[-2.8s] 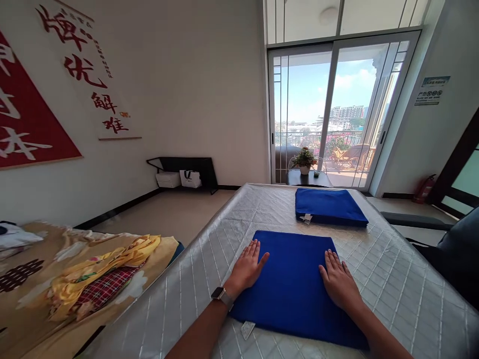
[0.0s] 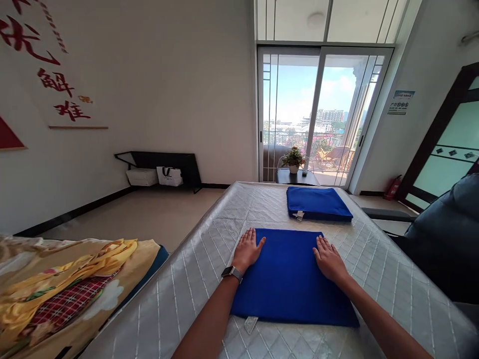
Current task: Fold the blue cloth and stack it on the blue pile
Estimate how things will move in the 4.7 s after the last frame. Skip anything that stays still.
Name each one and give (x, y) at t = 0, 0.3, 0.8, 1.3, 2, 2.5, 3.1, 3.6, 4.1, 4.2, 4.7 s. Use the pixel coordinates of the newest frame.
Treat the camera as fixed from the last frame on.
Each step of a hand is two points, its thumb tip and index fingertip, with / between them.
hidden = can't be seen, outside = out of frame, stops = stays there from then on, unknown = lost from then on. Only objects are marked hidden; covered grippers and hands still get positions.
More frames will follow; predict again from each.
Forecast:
left hand: (264, 238)/(253, 229) (263, 237)/(253, 228) (323, 264)/(317, 247) (269, 260)/(260, 245) (262, 261)/(251, 246) (280, 266)/(274, 248) (299, 278)/(294, 255) (260, 275)/(250, 257) (262, 275)/(251, 256) (271, 276)/(259, 256) (332, 299)/(323, 270)
right hand: (315, 249)/(316, 238) (315, 255)/(317, 243) (316, 256)/(316, 243) (315, 255)/(317, 242) (319, 263)/(319, 248) (314, 273)/(314, 257) (311, 273)/(308, 256) (317, 274)/(316, 258) (323, 294)/(324, 273) (323, 295)/(325, 273) (327, 297)/(325, 274)

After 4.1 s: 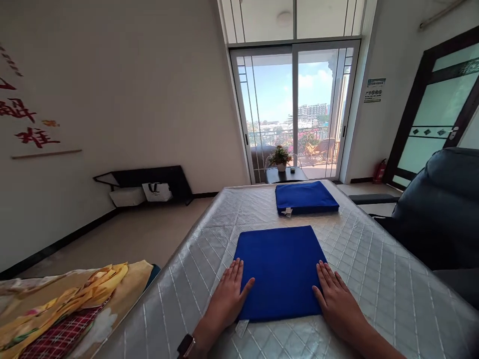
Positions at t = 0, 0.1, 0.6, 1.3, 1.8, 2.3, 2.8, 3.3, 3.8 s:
left hand: (253, 279)/(242, 262) (262, 279)/(250, 261) (321, 291)/(312, 264) (245, 298)/(238, 272) (246, 293)/(238, 272) (318, 262)/(310, 243) (257, 265)/(250, 249) (247, 266)/(240, 252) (300, 250)/(291, 236)
right hand: (315, 288)/(315, 267) (315, 288)/(316, 267) (319, 290)/(316, 268) (318, 293)/(317, 271) (306, 255)/(309, 241) (309, 259)/(306, 244) (306, 257)/(307, 243) (304, 243)/(306, 231) (303, 239)/(305, 228)

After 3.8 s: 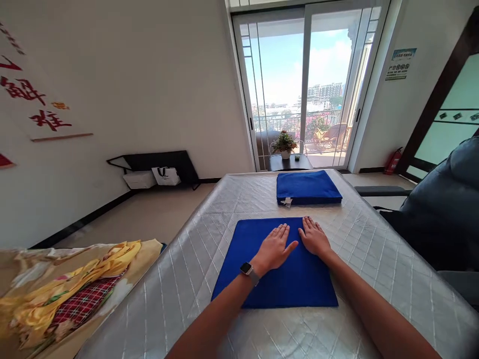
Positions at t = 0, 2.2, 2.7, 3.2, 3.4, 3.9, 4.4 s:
blue cloth with white tag: (274, 256) (273, 255) (286, 274) (314, 275) (313, 233) (307, 166) (304, 185)
left hand: (295, 243)/(288, 228) (222, 324)/(227, 303) (194, 308)/(208, 294) (236, 228)/(243, 226) (256, 181)/(259, 183) (273, 166)/(274, 165) (276, 200)/(280, 199)

